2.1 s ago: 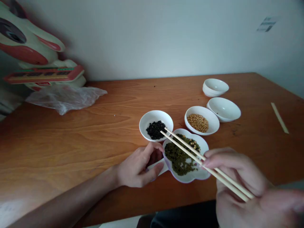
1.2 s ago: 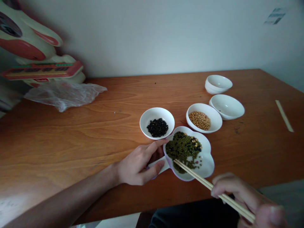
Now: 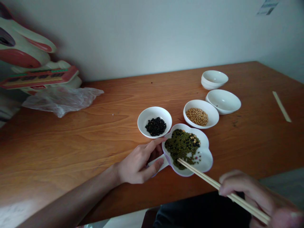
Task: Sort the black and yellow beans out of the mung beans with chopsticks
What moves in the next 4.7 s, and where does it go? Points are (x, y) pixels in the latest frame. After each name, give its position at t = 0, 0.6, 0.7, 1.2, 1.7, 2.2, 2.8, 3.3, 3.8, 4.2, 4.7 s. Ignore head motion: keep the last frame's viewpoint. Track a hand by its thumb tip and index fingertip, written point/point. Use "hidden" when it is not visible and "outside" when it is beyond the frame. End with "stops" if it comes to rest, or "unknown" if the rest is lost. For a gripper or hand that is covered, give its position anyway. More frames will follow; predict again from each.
pair of wooden chopsticks: (224, 190) (219, 185) (220, 186) (219, 186) (216, 185) (220, 187) (217, 184) (219, 185) (220, 186) (222, 187) (227, 188)
right hand: (295, 219)/(223, 196) (263, 200)/(219, 192) (269, 203)/(220, 193) (270, 205)/(219, 195) (268, 205)/(215, 192) (277, 210)/(218, 193) (263, 197)/(217, 191) unknown

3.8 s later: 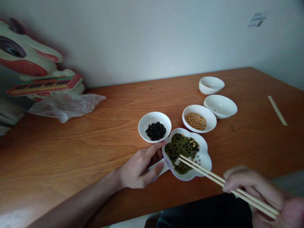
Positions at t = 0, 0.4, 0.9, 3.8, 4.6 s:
pair of wooden chopsticks: (219, 190) (221, 191) (225, 191) (228, 172) (223, 184)

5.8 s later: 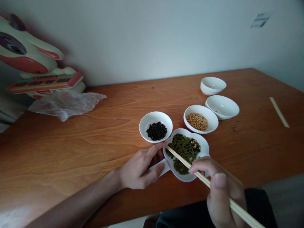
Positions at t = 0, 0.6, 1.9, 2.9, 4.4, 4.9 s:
pair of wooden chopsticks: (199, 175) (221, 185) (215, 181) (215, 183) (223, 176) (228, 170)
right hand: (211, 177)/(190, 175) (277, 205)/(220, 192) (252, 185)/(215, 184) (262, 197)/(215, 189) (298, 208)/(222, 181) (297, 190)/(232, 173)

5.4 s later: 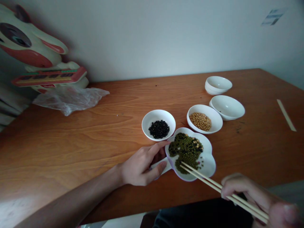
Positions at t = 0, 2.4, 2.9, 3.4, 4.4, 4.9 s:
pair of wooden chopsticks: hidden hidden hidden (225, 188) (213, 169) (205, 155)

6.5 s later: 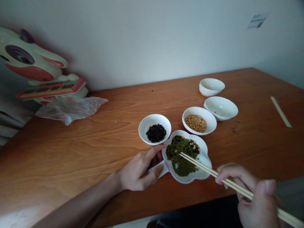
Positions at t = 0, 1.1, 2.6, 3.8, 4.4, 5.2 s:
pair of wooden chopsticks: (223, 179) (218, 179) (209, 176) (203, 155) (205, 170) (205, 169)
right hand: (269, 186)/(221, 183) (258, 184)/(215, 184) (263, 185)/(208, 181) (255, 155)/(197, 157) (235, 165)/(199, 172) (233, 164)/(199, 172)

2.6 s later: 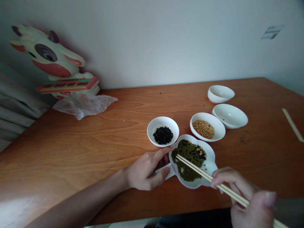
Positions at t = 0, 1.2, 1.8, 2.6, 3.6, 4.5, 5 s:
pair of wooden chopsticks: (218, 184) (213, 162) (212, 177) (212, 176) (224, 179) (212, 175) (212, 177)
right hand: (276, 197)/(216, 188) (270, 167)/(206, 163) (246, 175)/(206, 179) (243, 174)/(206, 178) (285, 189)/(221, 182) (237, 173)/(204, 174) (241, 176)/(204, 177)

